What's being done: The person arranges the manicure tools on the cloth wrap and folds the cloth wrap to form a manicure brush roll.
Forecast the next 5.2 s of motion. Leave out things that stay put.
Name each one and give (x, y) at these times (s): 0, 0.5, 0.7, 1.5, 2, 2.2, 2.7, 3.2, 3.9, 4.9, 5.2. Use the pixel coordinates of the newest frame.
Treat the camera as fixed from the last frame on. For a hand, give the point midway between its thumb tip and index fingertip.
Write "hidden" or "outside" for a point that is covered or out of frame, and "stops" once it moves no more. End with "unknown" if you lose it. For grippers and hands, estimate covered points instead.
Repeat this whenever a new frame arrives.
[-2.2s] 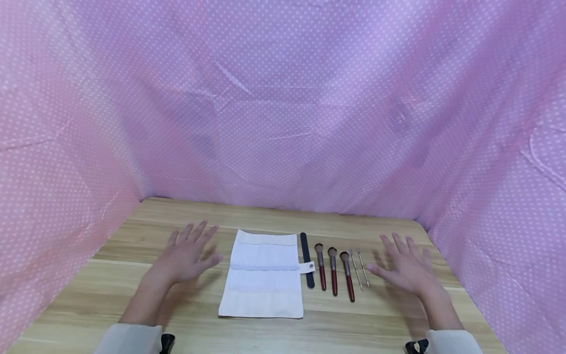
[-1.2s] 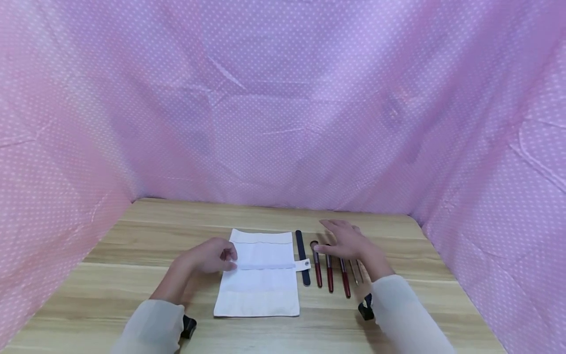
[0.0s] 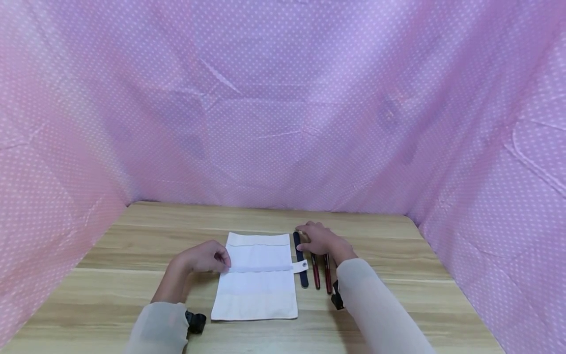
black nail file: (301, 259) (301, 259) (301, 259) (301, 243) (288, 218) (276, 220) (253, 229) (243, 235) (241, 243) (234, 257) (232, 260)
right hand: (294, 239) (293, 240) (294, 241) (299, 217) (291, 192) (278, 193) (257, 204) (250, 209) (248, 218) (238, 232) (235, 235)

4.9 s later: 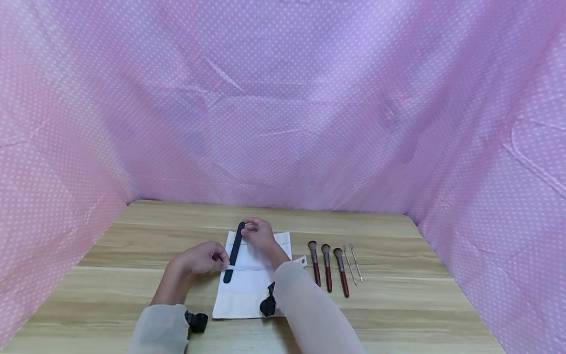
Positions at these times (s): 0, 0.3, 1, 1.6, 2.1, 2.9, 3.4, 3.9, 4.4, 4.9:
black nail file: (234, 253) (233, 255) (231, 262) (231, 268) (229, 274) stops
left hand: (220, 271) (221, 270) (221, 269) (221, 268) (221, 268) (241, 268) (241, 272) stops
right hand: (239, 229) (236, 231) (232, 237) (230, 245) (230, 244) (254, 221) (280, 218) (304, 234) (310, 255) (302, 254)

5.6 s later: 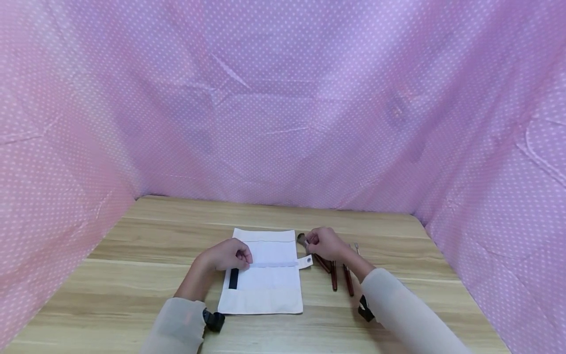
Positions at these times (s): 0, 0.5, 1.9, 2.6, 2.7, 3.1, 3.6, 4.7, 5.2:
red-handled brush: (314, 253) (313, 238) (259, 231) (256, 239) (257, 240) (254, 247) (254, 252) (253, 265) (253, 269)
right hand: (306, 246) (308, 231) (255, 224) (252, 232) (251, 234) (251, 239) (253, 241) (252, 245) (252, 250)

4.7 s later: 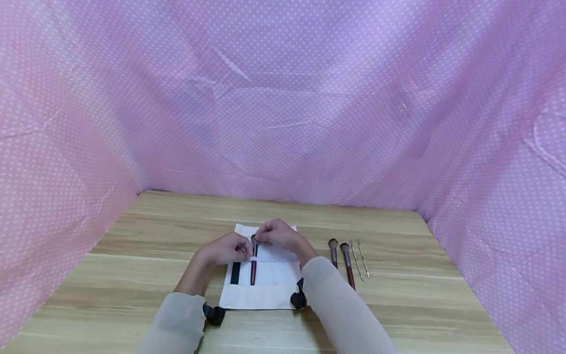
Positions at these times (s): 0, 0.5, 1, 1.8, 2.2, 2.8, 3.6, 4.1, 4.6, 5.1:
red-handled brush: (334, 261) (334, 261) (334, 261) (334, 261) (334, 261) (334, 261) (322, 262) (322, 259) (320, 241) (299, 225)
left hand: (245, 260) (245, 260) (246, 260) (265, 261) (262, 264) stops
right hand: (253, 240) (253, 245) (256, 241) (284, 225) (303, 227) (329, 243) (315, 254) (314, 256) (312, 235) (293, 219)

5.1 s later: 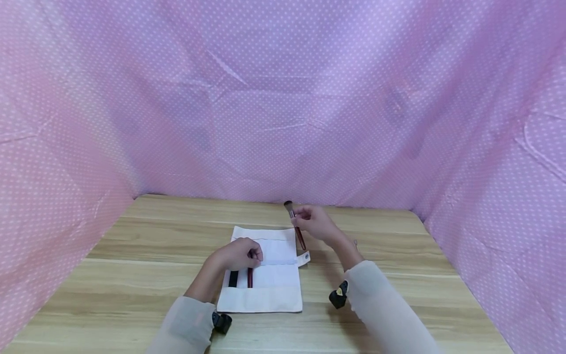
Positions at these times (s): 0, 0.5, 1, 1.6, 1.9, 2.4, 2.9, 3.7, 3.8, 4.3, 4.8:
red-handled brush: (296, 226) (277, 224) (267, 231) (266, 238) (265, 245) (264, 249) (264, 251) (263, 263) (263, 264) (263, 268) (262, 270)
right hand: (290, 221) (272, 219) (265, 224) (263, 231) (262, 237) (261, 239) (262, 238) (261, 245) (262, 246) (264, 252) (268, 248)

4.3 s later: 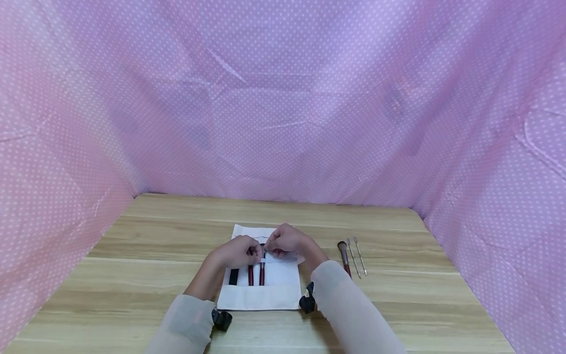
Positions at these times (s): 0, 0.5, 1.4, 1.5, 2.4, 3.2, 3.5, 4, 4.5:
red-handled brush: (346, 265) (346, 265) (346, 265) (346, 265) (346, 266) (340, 270) (336, 265) (323, 239) (301, 221)
right hand: (264, 251) (268, 246) (313, 235) (317, 235) (340, 250) (328, 258) (325, 251) (316, 223) (295, 207)

